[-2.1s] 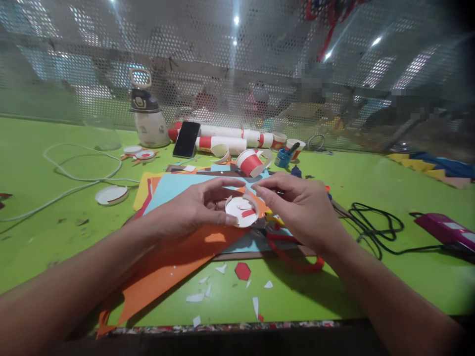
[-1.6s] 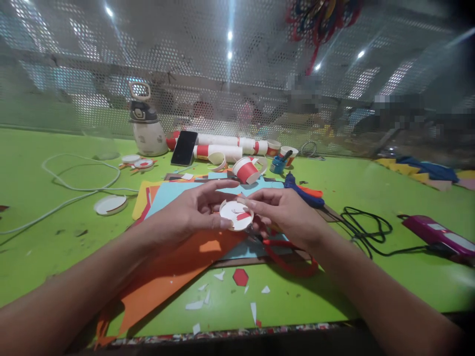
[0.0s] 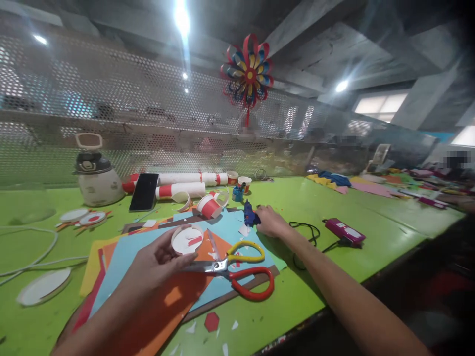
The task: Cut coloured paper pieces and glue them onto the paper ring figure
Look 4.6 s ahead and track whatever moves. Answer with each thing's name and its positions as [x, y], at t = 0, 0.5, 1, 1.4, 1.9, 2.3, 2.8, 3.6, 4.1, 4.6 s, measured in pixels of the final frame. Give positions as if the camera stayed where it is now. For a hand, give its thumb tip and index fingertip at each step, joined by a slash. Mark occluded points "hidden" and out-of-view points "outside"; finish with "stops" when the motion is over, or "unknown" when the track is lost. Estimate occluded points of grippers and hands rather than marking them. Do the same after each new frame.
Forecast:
blue hot glue gun: [252, 217] [257, 211] [246, 202] [227, 229] [222, 236] [219, 238] [218, 238] [215, 239] [222, 233] [262, 198]
left hand: [198, 249]/[193, 229] [200, 247]/[199, 232] [195, 246]/[193, 226] [195, 250]/[188, 231] [198, 254]/[190, 240] stops
right hand: [252, 218]/[252, 211] [255, 213]/[256, 209] [251, 207]/[242, 216] [230, 240]/[234, 251] [228, 249]/[225, 255] [224, 246]/[228, 259] [223, 247]/[228, 260] [222, 248]/[228, 261] [227, 243]/[233, 257] [261, 206]/[264, 203]

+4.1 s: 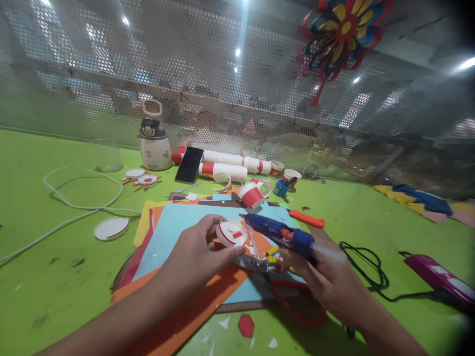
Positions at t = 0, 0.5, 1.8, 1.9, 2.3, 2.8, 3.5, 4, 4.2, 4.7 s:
white paper ring disc with red trim: [231, 233] [231, 232] [239, 247] [239, 248] [240, 250] [242, 247] stops
blue hot glue gun: [284, 236] [324, 201] [314, 223] stops
left hand: [244, 247]/[233, 230] [243, 244]/[233, 227] [252, 267]/[242, 240] [251, 269]/[243, 241] [251, 271]/[245, 242] [258, 268]/[248, 242] stops
right hand: [285, 249]/[286, 267] [318, 210]/[320, 207] [252, 245]/[248, 248] [250, 248]/[248, 251] [253, 248]/[250, 257] [256, 235]/[255, 238] [251, 234]/[251, 237] [252, 234]/[253, 237] [252, 234]/[254, 238] [254, 236]/[253, 230]

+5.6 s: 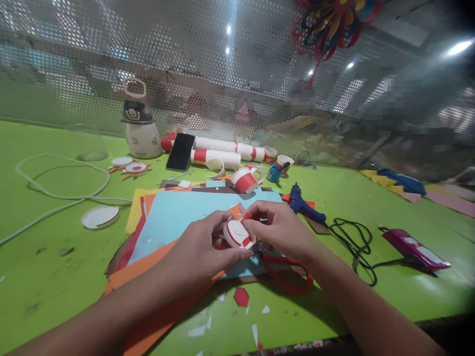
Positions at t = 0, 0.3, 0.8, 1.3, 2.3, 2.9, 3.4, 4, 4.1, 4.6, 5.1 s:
white paper ring disc with red trim: [238, 234] [239, 234] [238, 231] [237, 227] [234, 219] [235, 223] [233, 218] [231, 220] stops
blue hot glue gun: [304, 205] [304, 205] [304, 205] [304, 205] [304, 205] [304, 205] [298, 201] [326, 192] [310, 208] [280, 226] [276, 223]
left hand: [251, 252]/[242, 229] [252, 253]/[243, 230] [251, 247]/[242, 228] [248, 245]/[244, 223] [244, 234]/[242, 215] [247, 240]/[242, 216] [251, 241]/[249, 221] [239, 239]/[238, 218] [239, 239]/[238, 218] [243, 243]/[243, 223] [244, 242]/[240, 227]
right hand: [246, 224]/[246, 226] [245, 223]/[246, 226] [248, 217]/[245, 213] [250, 221]/[243, 212] [250, 208]/[246, 205] [305, 189]/[306, 189] [299, 206]/[301, 202] [325, 209]/[302, 207] [319, 227]/[292, 226] [291, 245]/[281, 247] [291, 243]/[282, 246]

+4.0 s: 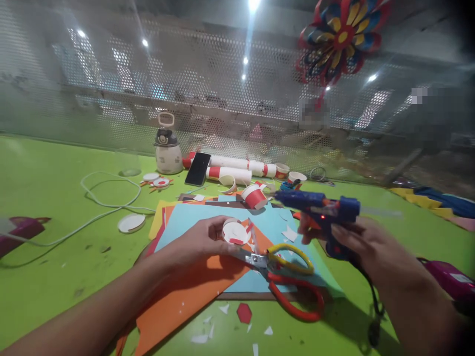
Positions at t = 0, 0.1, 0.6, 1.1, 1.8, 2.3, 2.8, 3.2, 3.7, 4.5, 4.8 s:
white paper ring disc with red trim: [236, 232] [236, 232] [237, 236] [235, 235] [236, 234] [235, 234] [236, 234] [236, 234] [238, 235] [230, 223] [232, 227]
blue hot glue gun: [322, 211] [307, 226] [278, 240] [276, 238] [279, 237] [278, 238] [279, 238] [282, 236] [305, 209] [310, 220] [304, 224]
small red paper strip: [249, 227] [249, 227] hidden hidden hidden hidden hidden hidden [253, 230] [245, 216] [245, 222]
left hand: [241, 251]/[243, 231] [241, 251]/[243, 231] [245, 255]/[246, 236] [245, 253]/[244, 239] [244, 253]/[245, 240] [245, 253]/[247, 237] [245, 252]/[243, 240] [245, 254]/[248, 237] [243, 253]/[247, 236] [237, 241]/[237, 217] [237, 245]/[240, 225]
right hand: [325, 227]/[305, 225] [317, 244]/[295, 243] [289, 260]/[281, 262] [290, 259]/[284, 262] [292, 257]/[287, 263] [291, 259]/[284, 262] [291, 259]/[286, 264] [294, 257]/[290, 264] [309, 224]/[303, 222] [314, 221]/[315, 213] [273, 225]/[272, 229]

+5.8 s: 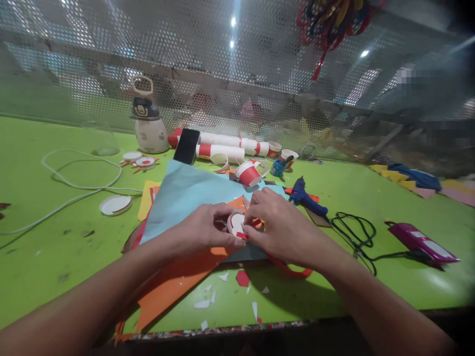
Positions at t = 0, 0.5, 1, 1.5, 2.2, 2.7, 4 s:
white paper ring disc with red trim: [237, 226] [243, 227] [245, 230] stops
small red paper strip: [257, 221] [259, 225] [264, 227] stops
small red paper strip: hidden [252, 205] [245, 212] stops
left hand: [246, 246]/[250, 227] [247, 246]/[254, 231] [245, 249]/[255, 235] [247, 252]/[252, 241] [249, 255]/[250, 242] [249, 252]/[252, 241] [248, 253]/[252, 238]
right hand: [248, 223]/[248, 231] [253, 204]/[254, 209] [250, 213]/[251, 212] [250, 215]/[250, 217] [250, 215]/[251, 218] [250, 215]/[251, 218] [263, 202]/[262, 205]

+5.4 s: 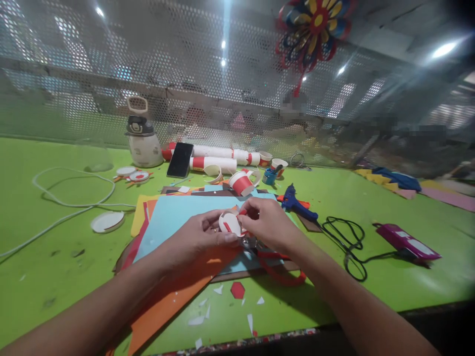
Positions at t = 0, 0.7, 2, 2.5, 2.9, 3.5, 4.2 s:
white paper ring disc with red trim: [231, 224] [229, 217] [218, 209] [220, 211] [221, 214] stops
blue hot glue gun: [297, 205] [297, 205] hidden [273, 211] [271, 215] [275, 212] [274, 210]
small red paper strip: hidden [245, 217] [227, 220] [233, 216] [236, 219] stops
left hand: [240, 236]/[243, 218] [226, 215]/[236, 207] [210, 202]/[219, 207] [212, 205]/[225, 204] [214, 208]/[228, 209] stops
right hand: [243, 218]/[241, 221] [311, 174]/[309, 185] unknown

